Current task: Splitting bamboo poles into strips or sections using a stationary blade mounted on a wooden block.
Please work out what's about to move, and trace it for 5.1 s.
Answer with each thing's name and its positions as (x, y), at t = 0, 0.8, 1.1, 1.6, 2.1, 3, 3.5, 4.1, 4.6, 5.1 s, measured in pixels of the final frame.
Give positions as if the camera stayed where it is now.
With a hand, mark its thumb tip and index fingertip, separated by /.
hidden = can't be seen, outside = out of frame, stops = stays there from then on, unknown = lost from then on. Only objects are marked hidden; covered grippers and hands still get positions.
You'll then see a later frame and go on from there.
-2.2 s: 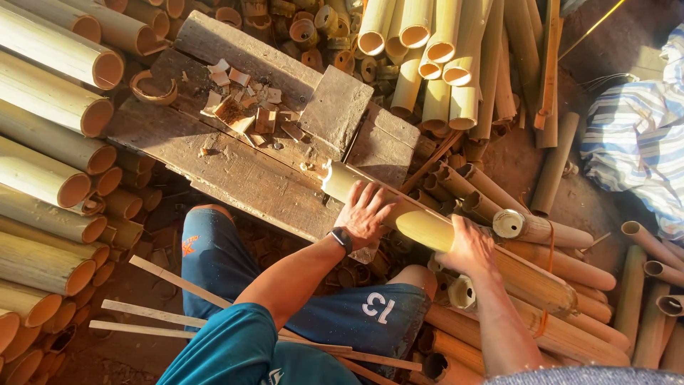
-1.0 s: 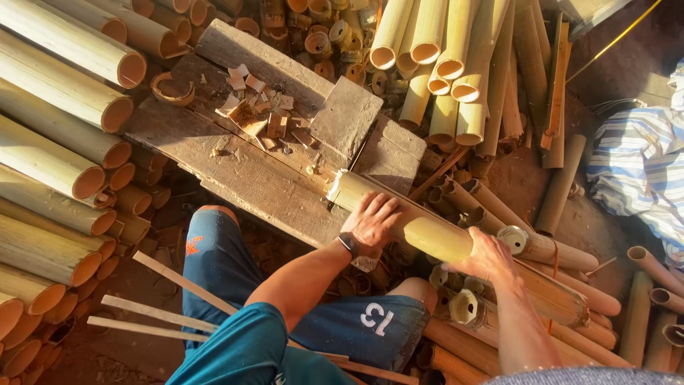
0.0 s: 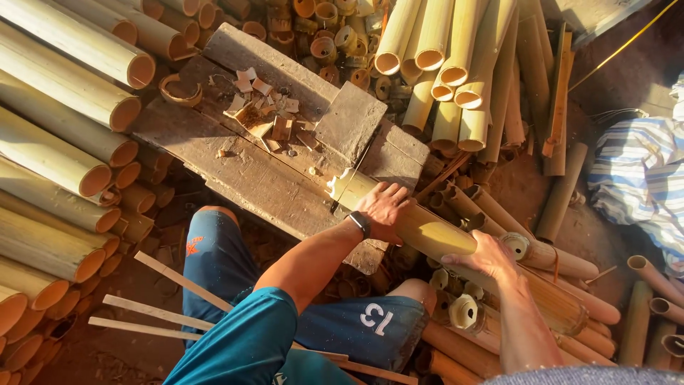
yellow-green bamboo tube: (455, 247) (458, 264) (447, 283) (445, 297) (452, 303) (441, 288) (437, 266) (434, 245) (442, 238) (439, 243)
thin bamboo measuring strip: (508, 267) (464, 253) (458, 270) (448, 292) (446, 302) (448, 283) (447, 256) (446, 234) (529, 277) (530, 277)
left hand: (402, 242)/(410, 198) (401, 245)/(401, 197) (361, 221)/(346, 206) (358, 237)/(348, 234) (363, 258)/(352, 255) (427, 246)/(426, 228) (390, 206)/(387, 213) (381, 233)/(396, 205) (389, 209)/(400, 194) (393, 217)/(406, 195)
right hand: (443, 264)/(467, 245) (445, 279)/(465, 252) (440, 295)/(470, 261) (451, 291)/(454, 269) (507, 325)/(485, 308) (453, 322)/(443, 274) (449, 290)/(468, 257) (443, 275)/(453, 244) (452, 273)/(467, 236) (443, 272)/(468, 243)

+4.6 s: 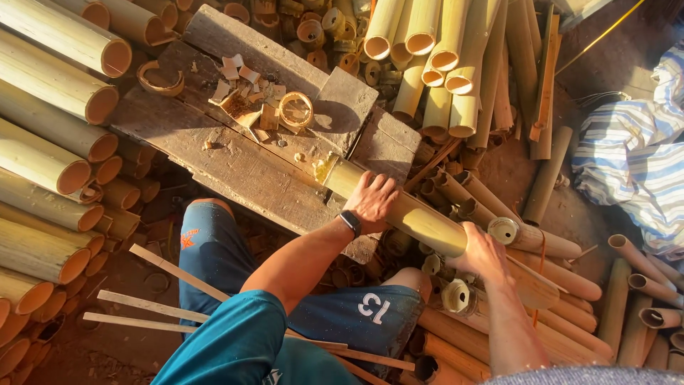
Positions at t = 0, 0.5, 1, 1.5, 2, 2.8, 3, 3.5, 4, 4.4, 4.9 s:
yellow-green bamboo tube: (438, 232) (435, 237) (437, 240) (442, 233) (432, 238) (437, 293) (456, 297) (447, 281) (480, 240) (605, 116) hidden
thin bamboo measuring strip: (524, 269) (524, 270) (525, 271) hidden hidden hidden hidden hidden (497, 270) (599, 164) (513, 369)
jagged bamboo node offcut: hidden hidden hidden hidden (336, 160) (341, 168) (375, 45) hidden hidden hidden hidden
left hand: (385, 203)/(396, 188) (390, 211)/(402, 189) (393, 242)/(396, 206) (393, 228)/(407, 193) (387, 231)/(406, 190) (348, 175)/(360, 133) (386, 124)/(346, 65) (465, 292)/(461, 271) (379, 284)/(379, 274) (380, 272)/(373, 268) (391, 277)/(386, 274)
right hand: (448, 267)/(463, 230) (439, 266)/(464, 236) (448, 271)/(464, 239) (442, 259)/(465, 232) (433, 274)/(456, 240) (434, 326)/(464, 286) (446, 337)/(481, 313) (449, 372)/(471, 348) (471, 289)/(485, 301) (568, 167)/(588, 169) outside

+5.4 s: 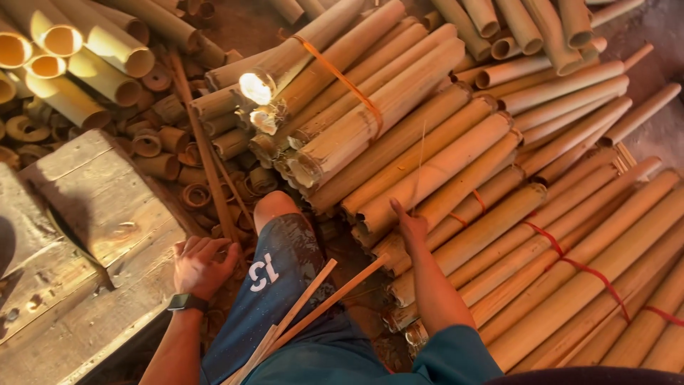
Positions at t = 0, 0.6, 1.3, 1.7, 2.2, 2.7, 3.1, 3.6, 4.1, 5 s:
pale bamboo tube: (436, 173) (438, 173) (308, 222) (311, 222) (304, 203) (278, 215) (238, 234) (113, 313) (93, 319) (185, 262)
thin bamboo measuring strip: (419, 171) (430, 186) (291, 211) (299, 211) (325, 271) (286, 324) (264, 348) stops
thin flat bamboo strip: (254, 358) (254, 358) (254, 358) (254, 358) (254, 358) (254, 358) (214, 376) (226, 258) (218, 254) (223, 253)
left hand: (236, 246)/(226, 244) (376, 219)/(350, 185) (211, 254)/(203, 230) (184, 246)/(189, 234) (210, 230)/(200, 205) (227, 210)/(207, 187) (182, 240)/(169, 215) (95, 348)/(86, 315) (116, 344)/(86, 321) (126, 321)/(103, 314)
right hand: (393, 201)/(402, 216) (411, 201)/(391, 209) (328, 208)/(323, 195) (329, 210)/(323, 197) (330, 273)/(324, 261) (255, 321)/(247, 309) (292, 291)/(293, 288) (325, 195)/(323, 184) (299, 191)/(296, 182) (261, 232)/(247, 202)

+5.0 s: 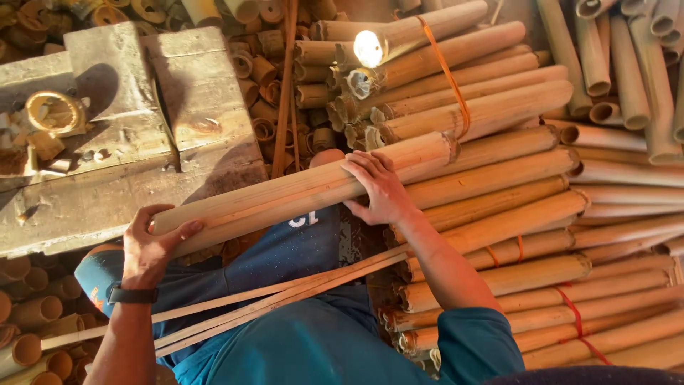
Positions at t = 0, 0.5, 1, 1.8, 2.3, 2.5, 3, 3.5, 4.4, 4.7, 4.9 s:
pale bamboo tube: (305, 195) (313, 148) (293, 129) (282, 127) (282, 120) (285, 117) (288, 118) (277, 115) (294, 177) (287, 185) (282, 184)
thin flat bamboo strip: (299, 200) (287, 139) (265, 115) (256, 107) hidden hidden hidden hidden (259, 173) (259, 174) (249, 171)
short pale bamboo offcut: hidden hidden hidden hidden hidden hidden (172, 152) (159, 146) (40, 195) outside outside
left hand: (198, 225)/(173, 210) (167, 187)/(133, 180) (269, 166)/(246, 128) (256, 154)/(226, 118) (261, 156)/(235, 122) (245, 132)/(227, 103) (240, 136)/(239, 106) (233, 142)/(215, 98) (59, 203)/outside outside (95, 170)/(46, 157)
right hand: (342, 196)/(344, 164) (346, 168)/(334, 117) (336, 145)/(312, 95) (333, 141)/(324, 89) (320, 143)/(321, 99) (315, 136)/(317, 85) (322, 137)/(326, 80) (317, 121)/(321, 72) (318, 207)/(314, 157) (312, 213)/(313, 159) (309, 209)/(310, 161)

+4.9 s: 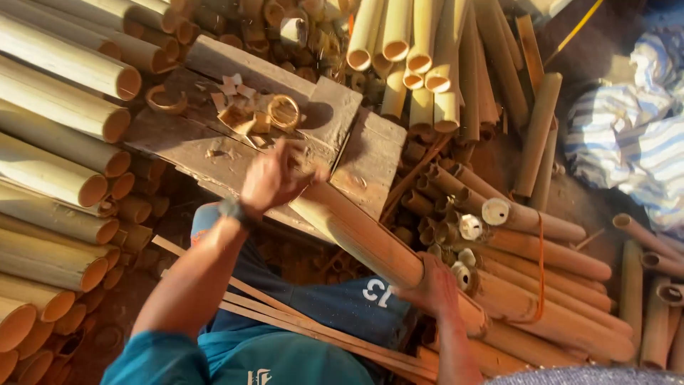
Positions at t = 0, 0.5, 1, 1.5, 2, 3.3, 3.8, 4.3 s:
pale bamboo tube: (387, 257) (383, 259) (390, 260) (400, 263) (506, 163) (414, 214) (415, 210) (413, 205)
thin flat bamboo strip: (390, 237) (382, 242) (387, 260) (396, 267) hidden hidden hidden hidden
left hand: (323, 174)/(298, 146) (312, 221)/(297, 198) (301, 213)/(293, 209) (311, 221)/(301, 217) (450, 246)/(450, 170) (377, 233)/(395, 189) (385, 198)/(386, 189) (391, 217)/(392, 174)
right hand: (396, 290)/(418, 257) (402, 265)/(400, 251) (393, 286)/(404, 274) (434, 279)/(416, 265) (482, 239)/(497, 213) (431, 246)/(444, 207) (432, 247)/(452, 208) (430, 240)/(453, 205)

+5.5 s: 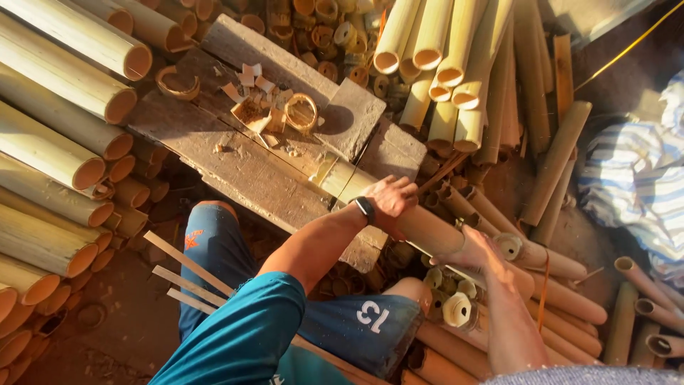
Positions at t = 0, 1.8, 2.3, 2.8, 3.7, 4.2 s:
pale bamboo tube: (423, 228) (289, 267) outside hidden hidden hidden
thin flat bamboo strip: hidden hidden hidden (402, 219) outside outside
left hand: (403, 232)/(414, 201) (209, 259)/(218, 230) outside outside (280, 336)/(284, 328) (250, 303)/(258, 295)

